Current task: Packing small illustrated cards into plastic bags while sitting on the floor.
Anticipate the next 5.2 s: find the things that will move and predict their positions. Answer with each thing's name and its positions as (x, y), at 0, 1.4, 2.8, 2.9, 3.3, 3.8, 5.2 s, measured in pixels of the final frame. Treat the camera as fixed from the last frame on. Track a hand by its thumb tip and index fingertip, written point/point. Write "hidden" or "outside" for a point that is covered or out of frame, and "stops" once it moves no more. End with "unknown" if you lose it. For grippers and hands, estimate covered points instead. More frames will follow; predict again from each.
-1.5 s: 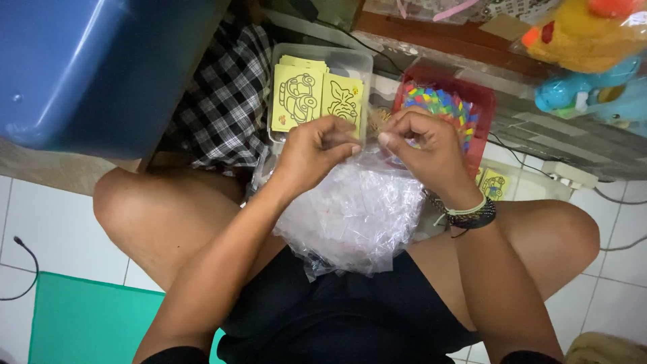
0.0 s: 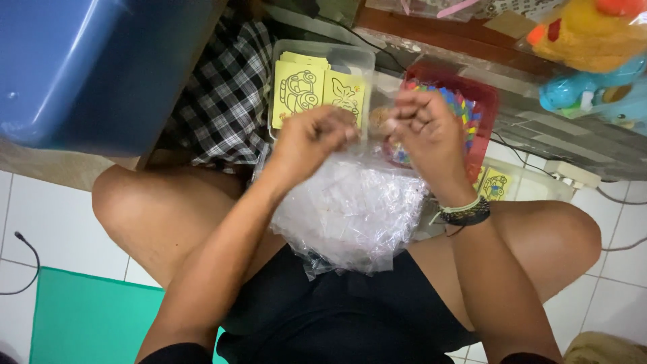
yellow fish card: (344, 95) (363, 96) (399, 116) (407, 109) (406, 118) (365, 160) (328, 150)
clear plastic bag: (370, 136) (314, 68) (353, 167) (358, 167) (357, 166) (362, 153) (324, 142)
left hand: (350, 136)/(351, 121) (310, 93)/(306, 77) (361, 154)/(364, 141) (360, 153)/(367, 144) (359, 154)/(365, 141) (357, 154)/(361, 146) (319, 148)/(317, 142)
right hand: (390, 123)/(400, 93) (395, 106)/(387, 100) (434, 100)/(441, 88) (445, 95)/(450, 83) (437, 98)/(439, 87) (381, 140)/(380, 133) (405, 132)/(408, 125)

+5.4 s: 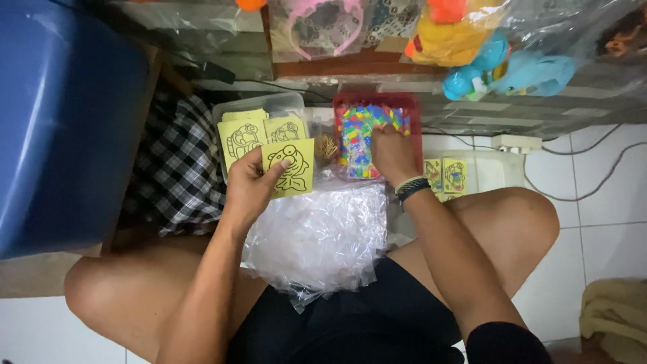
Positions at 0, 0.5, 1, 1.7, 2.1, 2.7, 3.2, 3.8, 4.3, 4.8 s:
yellow fish card: (288, 168) (294, 168) (314, 173) (320, 177) (325, 181) (326, 178) (286, 146) (293, 146) stops
clear plastic bag: (288, 160) (294, 160) (316, 169) (323, 171) (327, 175) (327, 174) (283, 136) (289, 135) stops
multicolored packet strip: hidden hidden (356, 159) (342, 149) (343, 154) (331, 166) (309, 150) stops
left hand: (285, 164)/(283, 160) (290, 164)/(287, 160) (308, 174)/(306, 170) (311, 180)/(315, 170) (316, 185)/(321, 173) (323, 182)/(323, 173) (281, 148)/(279, 141) (285, 147)/(284, 142) stops
right hand: (374, 144)/(377, 141) (387, 132)/(388, 131) (368, 172)/(364, 167) (350, 138)/(348, 134) (350, 136)/(346, 135) (339, 163)/(331, 145) (348, 141)/(347, 139) (351, 143)/(350, 145) (352, 146)/(350, 145) (352, 140)/(355, 138)

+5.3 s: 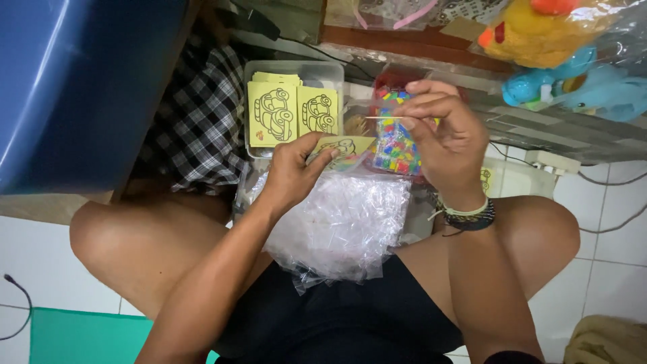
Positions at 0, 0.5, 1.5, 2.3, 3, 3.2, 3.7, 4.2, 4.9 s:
yellow fish card: (341, 152) (345, 155) (352, 160) (348, 149) (441, 113) (617, 167) (516, 239) (477, 226) hidden
clear plastic bag: (343, 148) (347, 151) (354, 145) (348, 148) (442, 114) (619, 169) (517, 240) (477, 226) hidden
multicolored packet strip: (345, 162) (349, 164) (365, 173) (360, 160) (476, 144) outside (512, 252) hidden hidden
wooden toothpick: (384, 118) (366, 140) hidden hidden hidden hidden hidden hidden hidden
left hand: (333, 153)/(336, 142) (337, 158)/(339, 146) (334, 142)/(327, 100) (330, 137)/(330, 133) (334, 161)/(338, 152) (323, 176)/(328, 173) (293, 213)/(303, 192) (304, 220)/(316, 197) (312, 231)/(328, 217)
right hand: (400, 118)/(406, 119) (369, 128)/(375, 117) (386, 116)/(374, 130) (377, 132)/(378, 129) (482, 116)/(492, 112) outside (529, 244)/(531, 243) (492, 228)/(507, 225) unknown

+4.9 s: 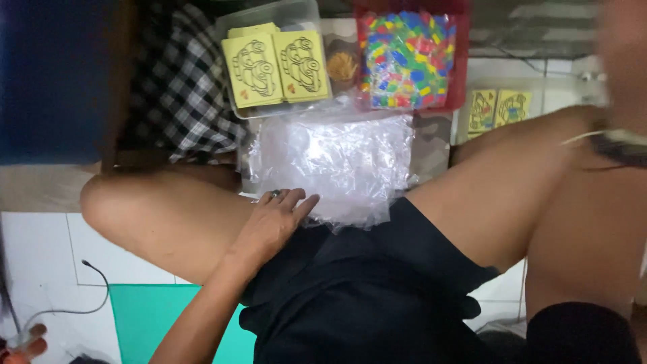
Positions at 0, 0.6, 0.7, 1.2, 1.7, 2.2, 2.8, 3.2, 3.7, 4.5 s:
clear plastic bag: hidden (307, 181) (308, 178) (313, 172) (337, 118) (319, 139) (304, 127) (316, 170) (324, 140) (312, 160)
left hand: (300, 215)/(317, 198) (290, 174)/(296, 169) (291, 172)/(297, 165) (297, 188)/(302, 164) (298, 239)/(317, 208) (311, 147)/(303, 122) (270, 136)/(273, 119) (315, 182)/(326, 158) (318, 151)/(313, 136) (308, 144)/(318, 140)

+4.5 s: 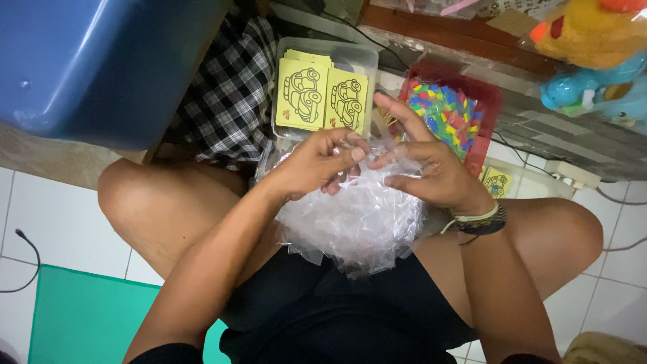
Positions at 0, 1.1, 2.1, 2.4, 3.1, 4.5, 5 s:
yellow car card: (346, 100) (330, 107) (466, 74) (422, 87) (393, 116) (344, 168) (331, 143)
clear plastic bag: (366, 167) (293, 77) (339, 120) (349, 150) (351, 164) (347, 156) (334, 132)
left hand: (361, 152)/(365, 149) (281, 94)/(278, 87) (331, 129)/(330, 119) (349, 152)/(350, 136) (353, 150)/(355, 144) (347, 146)/(352, 134) (337, 140)/(329, 135)
right hand: (380, 185)/(372, 164) (339, 140)/(330, 83) (495, 85)/(530, 54) (463, 87)/(476, 83) (428, 100)/(433, 85) (373, 138)/(378, 107) (392, 135)/(387, 127)

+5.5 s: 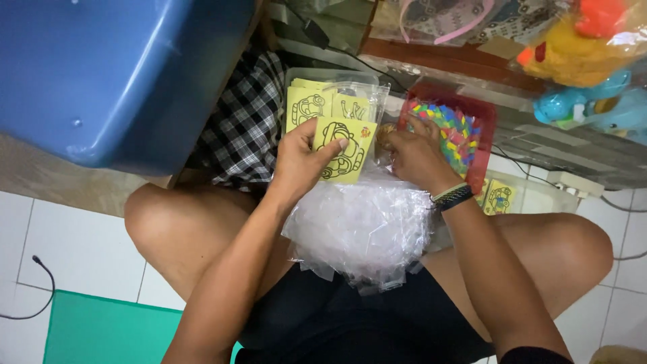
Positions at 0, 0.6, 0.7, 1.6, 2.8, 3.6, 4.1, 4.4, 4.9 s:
yellow car card: (342, 150) (342, 153) (342, 155) (356, 168) (381, 135) (375, 157) (348, 150) (347, 151) (348, 159)
clear plastic bag: (346, 138) (345, 142) (345, 144) (360, 160) (390, 124) (380, 148) (349, 138) (348, 139) (349, 147)
wooden toothpick: hidden hidden hidden (388, 143) (407, 141) hidden hidden hidden hidden
left hand: (346, 144)/(338, 139) (345, 147)/(339, 146) (345, 148)/(340, 147) (357, 169)/(352, 162) (360, 174)/(353, 148) (366, 174)/(364, 151) (342, 150)/(339, 150) (343, 151)/(339, 148) (337, 159)/(332, 163)
right hand: (396, 156)/(387, 146) (391, 153)/(387, 150) (391, 150)/(388, 149) (392, 135)/(399, 135) (424, 111)/(417, 124) (404, 129)/(403, 143) (410, 144)/(422, 122) (418, 146)/(419, 145) (414, 141)/(412, 144)

